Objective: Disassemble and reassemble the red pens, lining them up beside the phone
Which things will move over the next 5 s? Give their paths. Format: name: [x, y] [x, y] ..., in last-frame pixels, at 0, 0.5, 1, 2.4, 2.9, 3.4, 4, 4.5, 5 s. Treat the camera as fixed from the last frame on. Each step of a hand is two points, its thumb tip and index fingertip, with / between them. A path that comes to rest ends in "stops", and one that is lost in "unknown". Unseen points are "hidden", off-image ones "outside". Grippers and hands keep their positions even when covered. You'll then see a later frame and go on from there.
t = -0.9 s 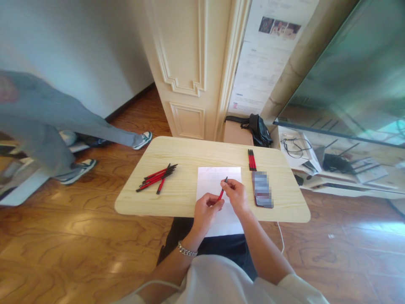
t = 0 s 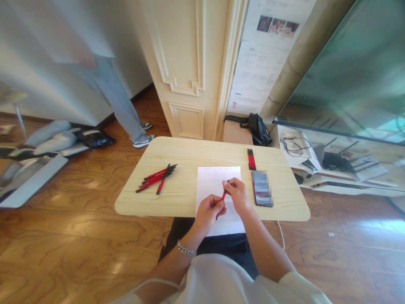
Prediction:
red and black pen: [223, 198] [223, 197] [222, 196] [244, 183] [247, 182] [250, 182] [243, 169] [245, 172] [245, 172]
left hand: [224, 202]/[222, 203] [224, 201]/[223, 203] [224, 203]/[221, 205] [221, 199]/[217, 193] [223, 194]/[221, 190] [227, 182]/[230, 176] stops
right hand: [227, 182]/[226, 185] [229, 181]/[223, 181] [224, 182]/[225, 187] [256, 167]/[249, 174] [258, 166]/[252, 170] [260, 165]/[254, 169] [251, 162]/[241, 166] [235, 169]/[234, 170] [234, 170]/[233, 172]

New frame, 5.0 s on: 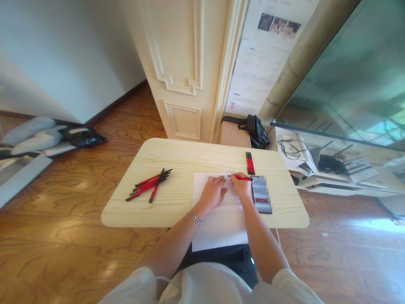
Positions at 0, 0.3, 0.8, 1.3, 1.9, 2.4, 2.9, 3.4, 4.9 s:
red and black pen: [244, 178] [248, 177] [251, 183] [246, 186] [241, 196] [249, 176] [254, 163] stops
left hand: [227, 189]/[228, 181] [226, 189]/[228, 181] [224, 190]/[225, 185] [237, 203]/[241, 200] [239, 193]/[239, 194] [229, 198]/[228, 192] [225, 200]/[224, 195] [217, 201]/[217, 197] [205, 204]/[206, 204]
right hand: [233, 176]/[232, 177] [243, 171]/[239, 176] [262, 172]/[250, 182] [261, 177]/[255, 176] [242, 204]/[239, 200] unknown

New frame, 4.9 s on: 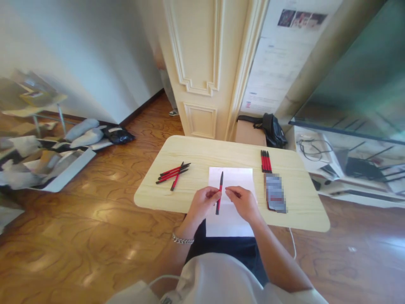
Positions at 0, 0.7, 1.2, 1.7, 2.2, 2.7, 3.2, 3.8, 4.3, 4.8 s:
red pen (barrel): [220, 193] [233, 192] [232, 192] [233, 194] [231, 195] [233, 193] [233, 199] [232, 200] [231, 201] [230, 205]
left hand: [220, 193]/[220, 194] [222, 195]/[221, 194] [217, 194]/[216, 193] [219, 194]/[219, 192] [233, 193]/[235, 196] [233, 194]/[235, 202] [233, 194]/[237, 201] [233, 195]/[237, 198] [233, 196]/[236, 196] [233, 197]/[235, 194]
right hand: [230, 192]/[226, 190] [233, 186]/[234, 191] [238, 185]/[238, 191] [229, 183]/[234, 183] [236, 182]/[231, 180] [238, 179]/[231, 182] [238, 180]/[232, 181] [237, 181]/[232, 182] [235, 182]/[232, 182] [235, 181]/[232, 178]

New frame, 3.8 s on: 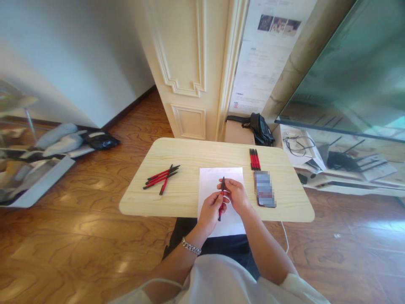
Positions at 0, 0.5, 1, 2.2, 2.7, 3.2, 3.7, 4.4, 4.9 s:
red pen (barrel): [221, 200] [221, 201] [220, 205] [214, 210] [211, 211] [214, 210] [217, 212] [223, 211] [224, 213]
black pen grip tip: hidden hidden [222, 182] [210, 186] stops
thin pen ink refill: hidden hidden hidden hidden [213, 189] [227, 183] [225, 181] stops
left hand: [223, 195]/[227, 197] [222, 195]/[226, 196] [222, 197]/[225, 193] [217, 198]/[220, 195] [214, 200]/[216, 196] [217, 199]/[218, 195] [219, 201]/[221, 197] [221, 197]/[225, 201] [224, 200]/[225, 205]
right hand: [226, 180]/[222, 182] [224, 182]/[221, 182] [224, 180]/[221, 178] [219, 183]/[218, 187] [221, 184]/[223, 187] [223, 182]/[222, 187] [225, 179]/[225, 182] [225, 190]/[220, 193] [223, 193]/[221, 195]

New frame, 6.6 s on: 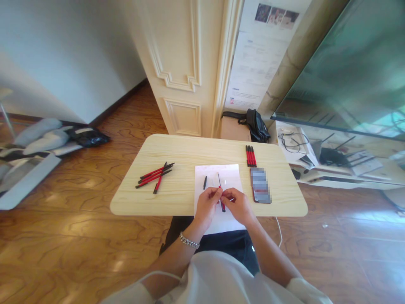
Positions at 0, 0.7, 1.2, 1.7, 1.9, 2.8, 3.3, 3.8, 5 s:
red pen (barrel): [222, 201] [230, 182] [230, 182] [230, 180] [225, 188] [213, 193] [216, 194] [217, 195] [211, 195]
left hand: [221, 190]/[223, 193] [210, 192]/[210, 190] [221, 206]/[222, 202] [220, 202]/[221, 198] [222, 197]/[222, 192] [214, 196]/[215, 197] [216, 197]/[218, 196] [217, 198]/[219, 197] [213, 196]/[214, 193]
right hand: [224, 197]/[223, 195] [233, 179]/[232, 180] [232, 177]/[233, 179] [231, 175]/[231, 177] [229, 183]/[227, 183] [227, 182]/[225, 181] [225, 184]/[222, 181] [222, 188]/[219, 186] [223, 180]/[222, 182]

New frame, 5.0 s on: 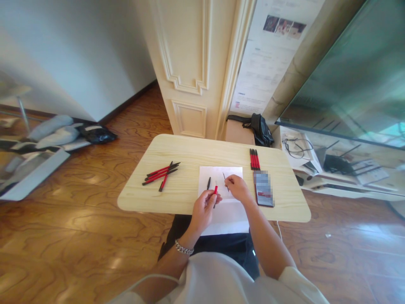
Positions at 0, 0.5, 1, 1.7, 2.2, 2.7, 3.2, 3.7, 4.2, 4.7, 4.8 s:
thin pen ink refill: [226, 182] [233, 172] [224, 180] [218, 182] [215, 182] [215, 181] [216, 182] [221, 182] [223, 182] stops
small pen spring: [216, 182] [216, 182] [216, 182] hidden hidden hidden hidden [226, 173] [226, 176] [223, 182] [223, 182]
right hand: [226, 181]/[226, 183] [235, 173]/[233, 171] [225, 183]/[223, 183] [221, 185]/[219, 184] [221, 182]/[221, 183] [219, 182]/[222, 180] [224, 181]/[221, 179] [230, 171]/[228, 171] [230, 172]/[228, 172] [225, 180]/[222, 181] [225, 181]/[222, 181]

